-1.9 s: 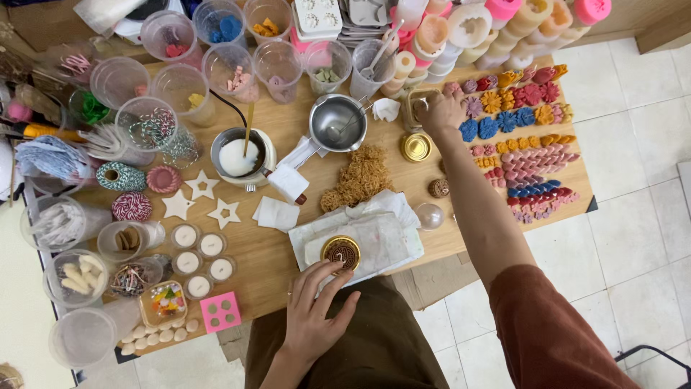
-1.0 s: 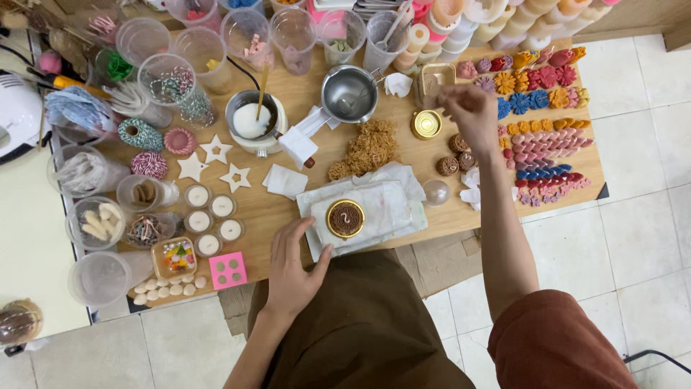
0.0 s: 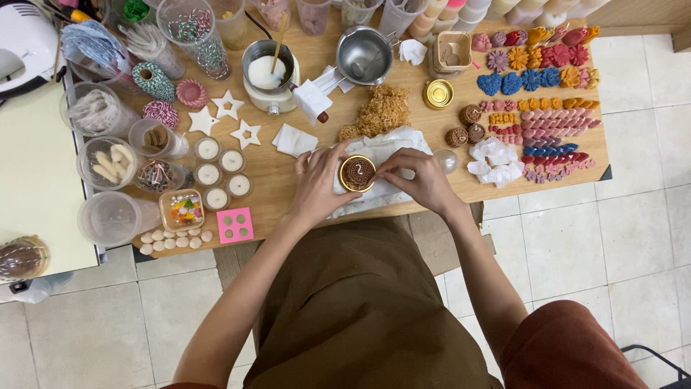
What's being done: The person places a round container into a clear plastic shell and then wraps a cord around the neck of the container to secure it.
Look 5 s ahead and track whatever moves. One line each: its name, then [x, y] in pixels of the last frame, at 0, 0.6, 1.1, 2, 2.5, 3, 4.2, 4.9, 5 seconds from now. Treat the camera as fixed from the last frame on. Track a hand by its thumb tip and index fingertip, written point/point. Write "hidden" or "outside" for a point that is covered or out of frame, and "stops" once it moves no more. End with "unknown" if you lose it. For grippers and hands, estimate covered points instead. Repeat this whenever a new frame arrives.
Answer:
stack of clear plastic domes: [446, 161] [446, 161] [446, 161] [450, 152] [416, 163] [390, 172] [384, 160] [387, 170] [387, 171]
left hand: [360, 199]/[345, 140] [365, 200]/[359, 137] [369, 183]/[361, 140] [358, 180]/[338, 128] [416, 199]/[415, 131] [382, 203]/[377, 146] [361, 196]/[343, 133] [369, 196]/[352, 137] [369, 194]/[357, 140]
right hand: [384, 178]/[379, 171] [381, 178]/[377, 172] [380, 175]/[380, 165] [445, 163]/[458, 135] [426, 184]/[429, 123] [401, 195]/[398, 139] [403, 188]/[407, 134] [393, 201]/[394, 146] [394, 201]/[394, 146]

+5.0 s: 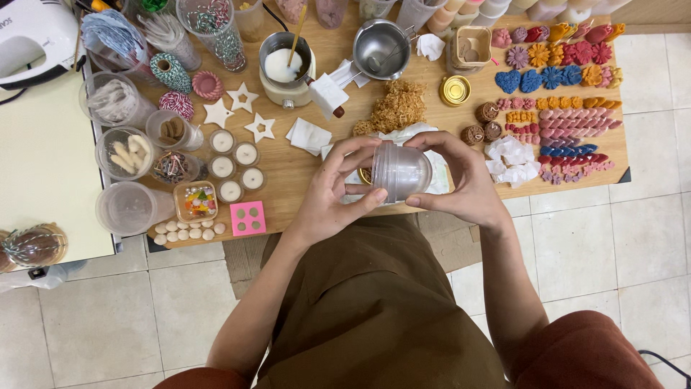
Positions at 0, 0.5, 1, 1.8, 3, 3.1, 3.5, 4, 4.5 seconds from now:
clear plastic dome cover: hidden hidden [404, 163] [378, 169] stops
stack of clear plastic domes: [402, 172] [396, 166] [382, 164] [314, 156] [414, 170] [412, 169] [429, 171] [465, 173] [464, 179]
left hand: [385, 196]/[375, 140] [381, 190]/[375, 186] [376, 184]/[368, 185] [302, 170]/[295, 171] [408, 195]/[406, 185] [414, 198]/[410, 187] [430, 194]/[417, 178] [324, 168]/[320, 162] [233, 85]/[204, 74]
right hand: [410, 203]/[412, 147] [407, 196]/[409, 141] [406, 189]/[409, 141] [383, 187]/[375, 154] [411, 201]/[412, 146] [411, 197]/[411, 146] [417, 198]/[428, 146] [457, 188]/[472, 154] [455, 186]/[490, 150]

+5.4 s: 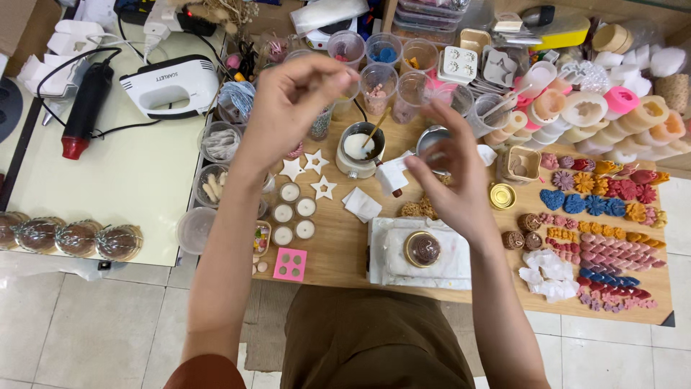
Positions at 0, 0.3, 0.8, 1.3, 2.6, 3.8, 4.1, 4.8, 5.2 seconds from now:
green and white twine cord: [348, 92] [360, 168] [428, 165] [428, 217] [412, 215] [440, 252] [424, 236] [422, 244] [419, 246]
left hand: [345, 84]/[351, 83] [329, 153]/[329, 155] [221, 162]/[226, 167] [200, 219]/[199, 235] [397, 225]/[404, 237] [402, 258]/[408, 225] [413, 227]/[413, 214] [426, 233]/[413, 207] [423, 242]/[416, 210]
right hand: [409, 161]/[430, 113] [395, 183]/[396, 200] [650, 178]/[624, 209] [690, 228]/outside [443, 181]/[426, 190] [443, 257]/[440, 261] [440, 239]/[445, 238] [417, 257]/[431, 217] [416, 257]/[427, 221]

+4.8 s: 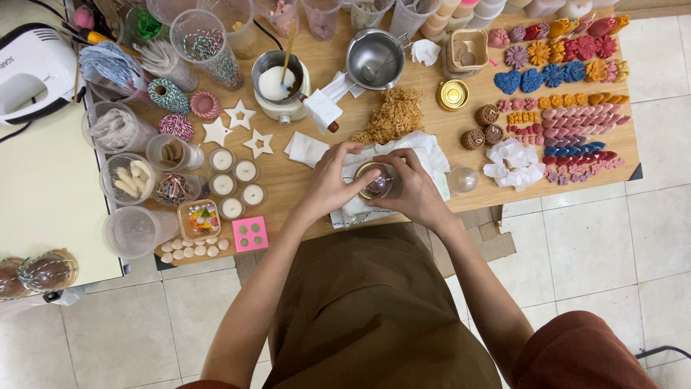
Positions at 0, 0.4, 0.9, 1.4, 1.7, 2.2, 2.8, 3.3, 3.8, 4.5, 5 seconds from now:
brown candle on round gold base: [375, 180] [373, 182] [374, 188] [373, 197] [363, 183] [348, 167] [328, 160] [327, 157] [339, 167] [348, 180] [361, 195]
clear plastic dome cover: [377, 180] [374, 182] [376, 187] [373, 196] [363, 182] [348, 166] [328, 159] [327, 156] [339, 166] [349, 179] [361, 195]
green and white twine cord: [376, 190] [374, 190] [377, 193] [381, 180] [365, 174] [347, 197] [335, 197] [331, 201] [339, 195] [358, 198] [364, 195]
left hand: [376, 177]/[358, 148] [378, 184]/[365, 147] [380, 191]/[381, 171] [368, 193]/[368, 183] [359, 179]/[355, 169] [347, 168]/[336, 160] [328, 156]/[316, 152] [329, 157]/[315, 153] [342, 167]/[330, 159] [349, 174]/[339, 170] [360, 195]/[350, 186]
right hand: [372, 206]/[377, 158] [373, 206]/[375, 162] [381, 214]/[369, 162] [388, 165]/[384, 160] [357, 175]/[363, 160] [354, 180]/[355, 166] [348, 207]/[356, 189] [340, 221]/[355, 202] [349, 198]/[340, 183] [376, 169]/[373, 183] [380, 186]/[385, 198]

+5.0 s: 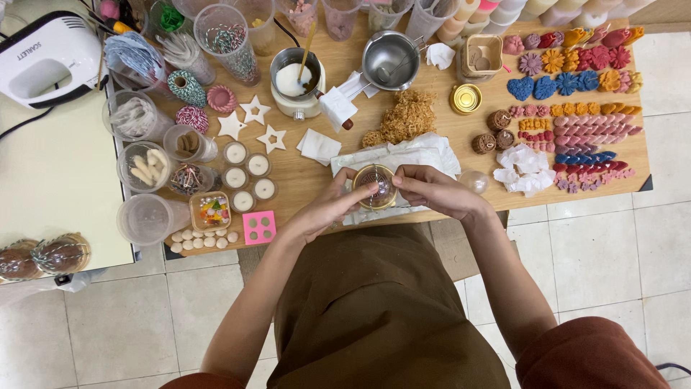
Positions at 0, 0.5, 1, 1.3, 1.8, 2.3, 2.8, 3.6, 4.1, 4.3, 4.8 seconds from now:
green and white twine cord: [377, 188] [382, 184] [382, 179] [382, 177] [376, 180] [377, 180] [377, 179] [408, 175] [394, 168] stops
left hand: [374, 187]/[363, 179] [381, 184]/[360, 166] [382, 178]/[370, 162] [381, 178]/[368, 164] [371, 203]/[371, 152] [365, 200]/[367, 153] [358, 197]/[349, 149] [400, 170]/[400, 155] [409, 173]/[417, 163] [408, 175]/[417, 168] [398, 170]/[392, 166]
right hand: [394, 179]/[398, 192] [393, 178]/[394, 179] [412, 172]/[403, 154] [408, 166]/[404, 150] [382, 199]/[380, 154] [375, 196]/[377, 157] [387, 199]/[384, 151] [443, 164]/[444, 153] [438, 142]/[430, 110] [421, 170]/[411, 154] [422, 168]/[416, 149]

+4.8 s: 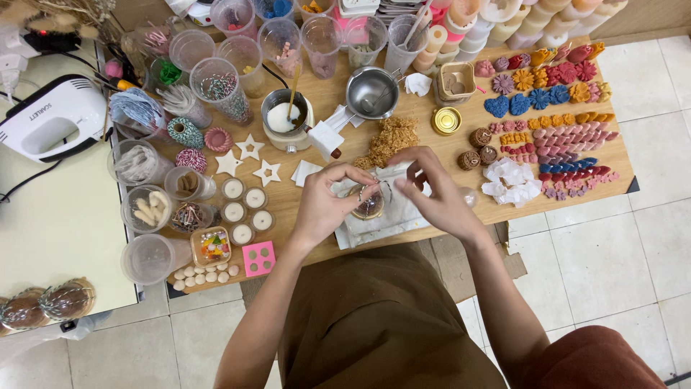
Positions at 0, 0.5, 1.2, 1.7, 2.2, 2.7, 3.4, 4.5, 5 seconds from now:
left hand: [374, 190]/[369, 186] [356, 196]/[362, 193] [360, 193]/[362, 195] [355, 199]/[358, 194] [318, 216]/[318, 218] [303, 225]/[305, 226] [363, 218]/[351, 177] [355, 216]/[341, 200] [348, 215]/[348, 213]
right hand: [395, 185]/[389, 169] [386, 172]/[369, 173] [377, 189]/[366, 183] [393, 174]/[390, 172] [426, 167]/[427, 168] [424, 168]/[422, 170] [388, 192]/[382, 173] [383, 200]/[379, 187] [383, 190]/[382, 185]

